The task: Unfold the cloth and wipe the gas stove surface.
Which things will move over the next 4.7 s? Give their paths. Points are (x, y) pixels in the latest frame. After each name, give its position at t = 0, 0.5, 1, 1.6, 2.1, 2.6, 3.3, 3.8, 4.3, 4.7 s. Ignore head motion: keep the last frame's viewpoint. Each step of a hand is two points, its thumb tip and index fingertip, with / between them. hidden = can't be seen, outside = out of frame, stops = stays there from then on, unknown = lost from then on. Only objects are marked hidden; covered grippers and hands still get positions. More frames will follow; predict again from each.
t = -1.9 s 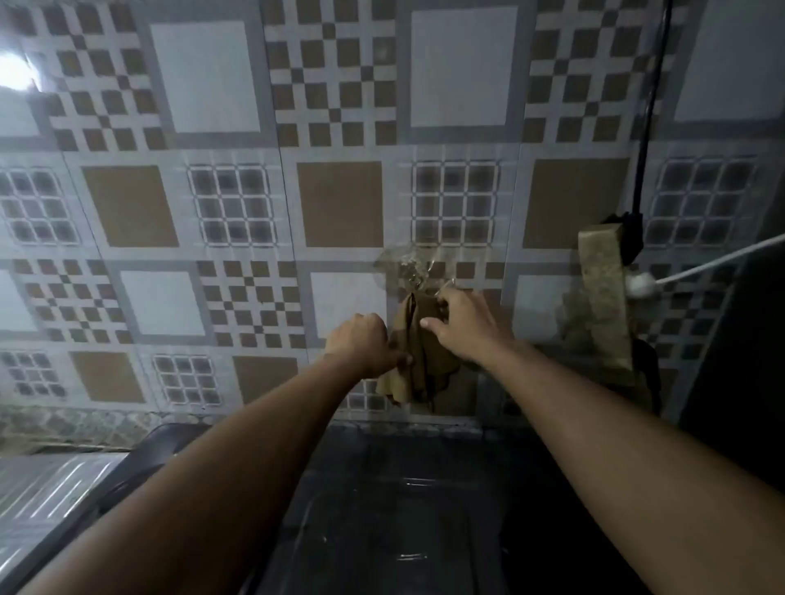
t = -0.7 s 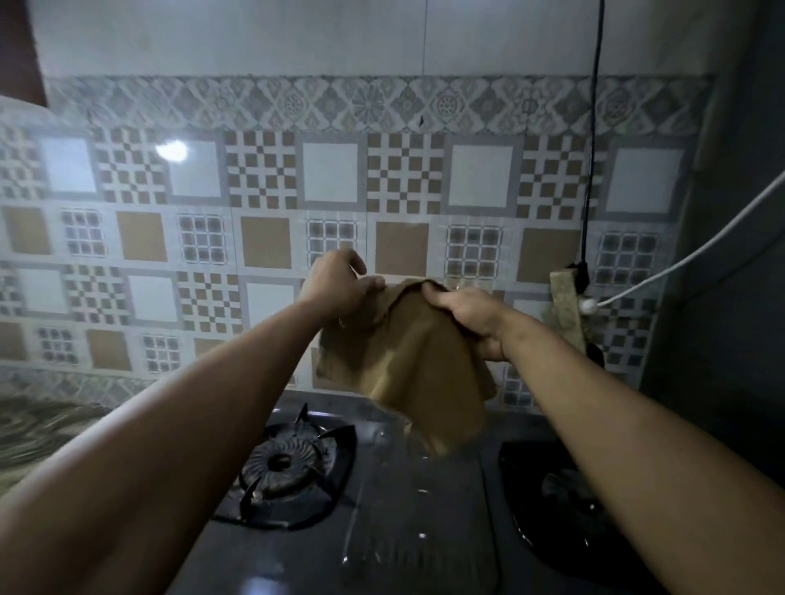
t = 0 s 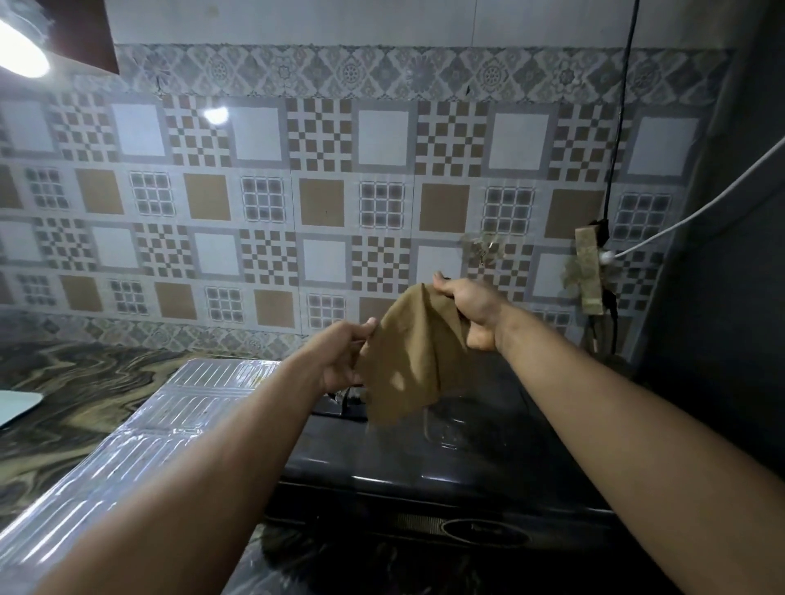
brown cloth: (413, 352) (431, 359) (417, 333) (449, 304) (462, 322) (487, 319) (415, 351) (368, 343) (315, 346) (378, 344)
left hand: (380, 325)/(384, 341) (400, 340)/(404, 360) (377, 300)/(373, 284) (413, 272)/(413, 275) (463, 284)/(458, 297) (468, 281)/(463, 293) (356, 354)/(340, 335) (345, 358)/(322, 340) (332, 364)/(318, 342) (339, 359)/(318, 342)
right hand: (429, 274)/(417, 300) (436, 275)/(430, 302) (456, 293)/(472, 282) (484, 258)/(489, 268) (492, 271)/(465, 297) (505, 292)/(476, 308) (407, 346)/(415, 333) (359, 342)/(361, 331) (301, 350)/(297, 337) (370, 346)/(368, 330)

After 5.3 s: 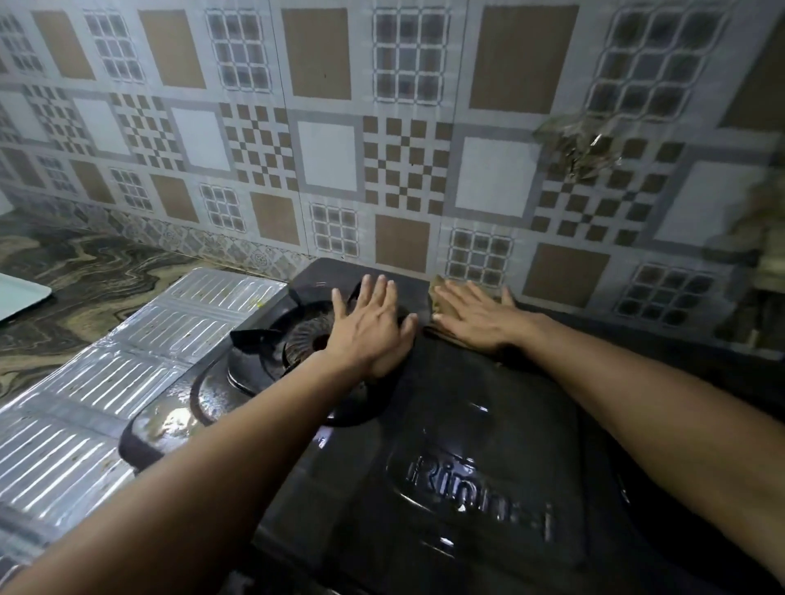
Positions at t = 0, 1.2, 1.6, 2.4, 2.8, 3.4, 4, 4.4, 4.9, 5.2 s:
brown cloth: (446, 310) (411, 453) (345, 505) (163, 421) (179, 412) (213, 340) (261, 289) (310, 270) (453, 299) (489, 309)
left hand: (411, 311)/(389, 277) (402, 313)/(397, 309) (241, 331)/(241, 332) (71, 396)/(117, 433) (90, 407)/(124, 427) (135, 385)/(154, 395) (233, 304)/(224, 338) (297, 288)/(283, 274) (390, 293)/(372, 278) (447, 303)/(426, 283)
right hand: (435, 315)/(438, 287) (384, 479)/(394, 399) (296, 565)/(329, 449) (111, 451)/(152, 378) (108, 409)/(178, 383) (219, 351)/(240, 330) (275, 300)/(288, 282) (312, 283)/(330, 275) (455, 313)/(456, 293) (494, 328)/(489, 277)

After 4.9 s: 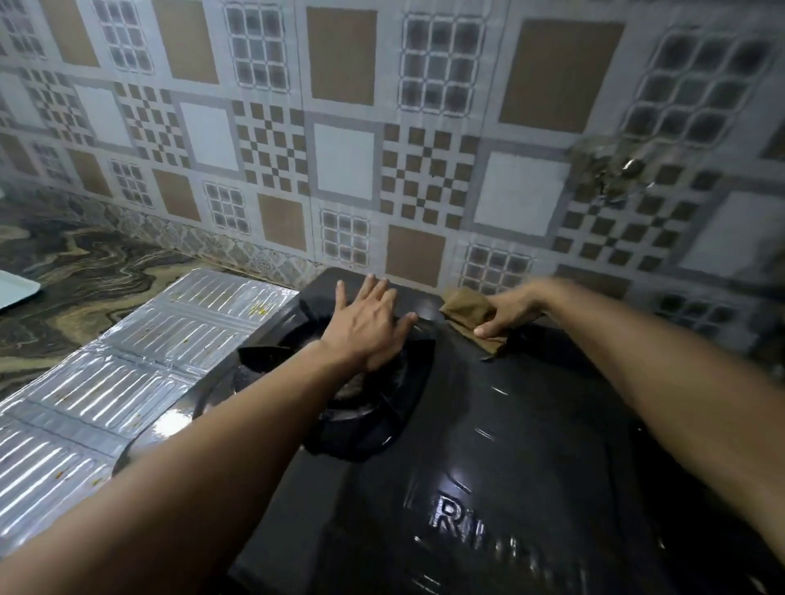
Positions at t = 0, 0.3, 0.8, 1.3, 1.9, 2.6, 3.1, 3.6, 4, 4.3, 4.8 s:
brown cloth: (472, 318) (510, 331) (665, 378) (735, 388) outside outside outside outside outside outside (563, 529)
left hand: (413, 312)/(392, 293) (473, 327)/(449, 302) (561, 341)/(530, 308) outside/(758, 388) outside outside/(782, 452) outside/(698, 499) (533, 477)/(500, 411) (474, 458)/(451, 399) (471, 453)/(458, 394) (476, 415)/(460, 390)
right hand: (476, 334)/(474, 311) (516, 351)/(511, 296) (670, 409)/(703, 403) (723, 423)/(730, 404) outside outside outside outside outside outside (547, 533)/(600, 482)

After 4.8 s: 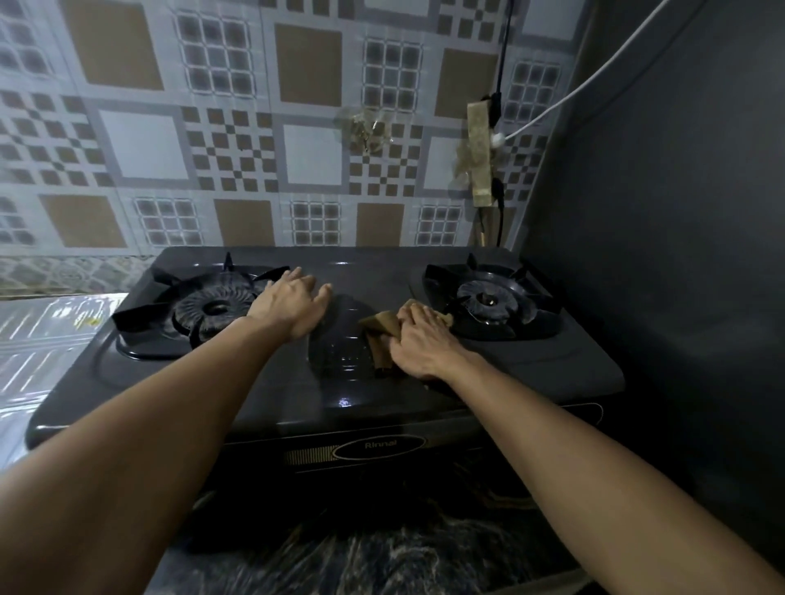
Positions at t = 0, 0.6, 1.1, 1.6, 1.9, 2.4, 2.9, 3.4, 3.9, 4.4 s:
brown cloth: (395, 332) (355, 267) (354, 265) (349, 311) (324, 323) (382, 337) (333, 389) (301, 413) (457, 401) (593, 383)
left hand: (327, 285)/(314, 285) (301, 268)/(282, 258) (294, 269)/(275, 256) (289, 264)/(281, 272) (289, 265)/(280, 278) (294, 271)/(270, 259) (248, 313)/(240, 315) (264, 334)/(257, 333) (366, 347)/(357, 350) (457, 370)/(442, 377)
right hand: (386, 334)/(405, 303) (346, 266)/(364, 250) (346, 260)/(361, 248) (347, 307)/(350, 282) (318, 325)/(325, 298) (370, 338)/(386, 308) (326, 400)/(328, 353) (306, 431)/(289, 371) (483, 423)/(449, 359) (599, 379)/(601, 345)

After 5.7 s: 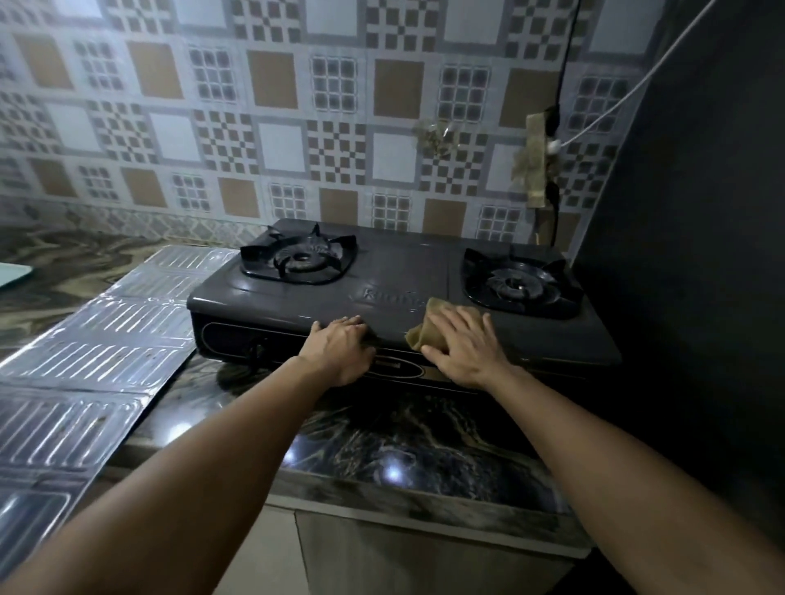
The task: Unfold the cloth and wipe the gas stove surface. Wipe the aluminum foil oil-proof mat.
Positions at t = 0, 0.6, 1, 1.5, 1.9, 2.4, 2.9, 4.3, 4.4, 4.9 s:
brown cloth: (437, 329) (278, 301) (208, 286) (189, 298) (304, 316) (494, 341) (571, 402) (379, 391) (350, 388) (209, 479)
left hand: (373, 347)/(367, 333) (189, 309)/(196, 316) (152, 304)/(169, 305) (142, 303)/(162, 313) (202, 292)/(208, 309) (389, 348)/(382, 325) (416, 378)/(408, 342) (368, 328)/(374, 331) (364, 326)/(371, 329) (274, 405)/(273, 404)
right hand: (423, 345)/(431, 311) (266, 323)/(263, 288) (189, 303)/(198, 277) (193, 325)/(172, 312) (311, 346)/(282, 315) (490, 371)/(472, 330) (559, 396)/(570, 382) (450, 375)/(451, 365) (414, 387)/(416, 393) (257, 389)/(244, 389)

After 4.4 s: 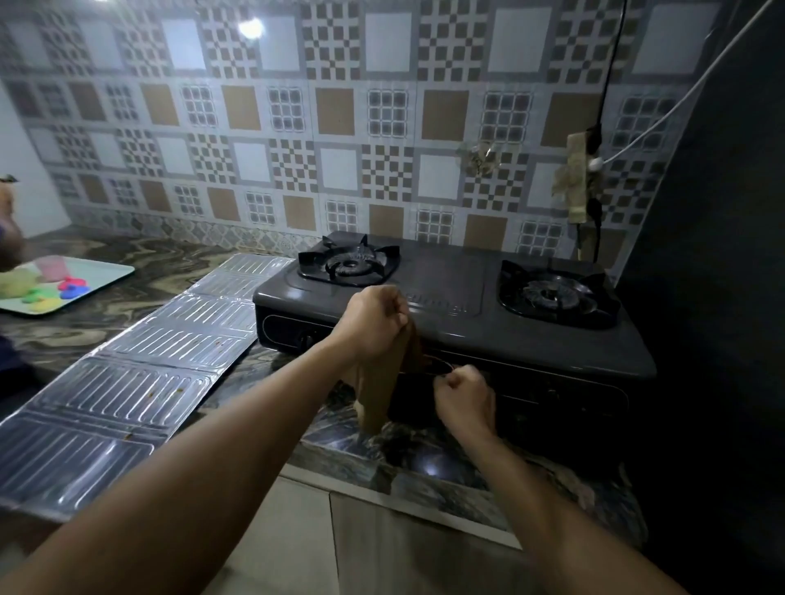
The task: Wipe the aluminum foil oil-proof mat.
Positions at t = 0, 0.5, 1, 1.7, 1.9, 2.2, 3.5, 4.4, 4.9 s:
brown cloth: (384, 372) (264, 434) (219, 364) (150, 393) (115, 433) (128, 368) (179, 366) (114, 445) (171, 387)
aluminum foil oil-proof mat: (153, 362) (153, 362) (153, 362) (155, 342) (158, 346) (148, 337) (148, 339) (160, 341) (156, 335)
left hand: (399, 316)/(404, 319) (319, 377)/(318, 376) (39, 448)/(16, 462) (7, 492)/(37, 485) (8, 496)/(49, 484) (11, 487)/(35, 460) (9, 475)/(48, 453) (2, 473)/(43, 471) (26, 471)/(40, 466)
right hand: (442, 377)/(444, 384) (306, 367)/(296, 363) (225, 330)/(217, 333) (117, 424)/(136, 435) (78, 453)/(90, 469) (134, 340)/(127, 343) (149, 396)/(167, 387) (129, 475)/(82, 477) (154, 376)/(172, 367)

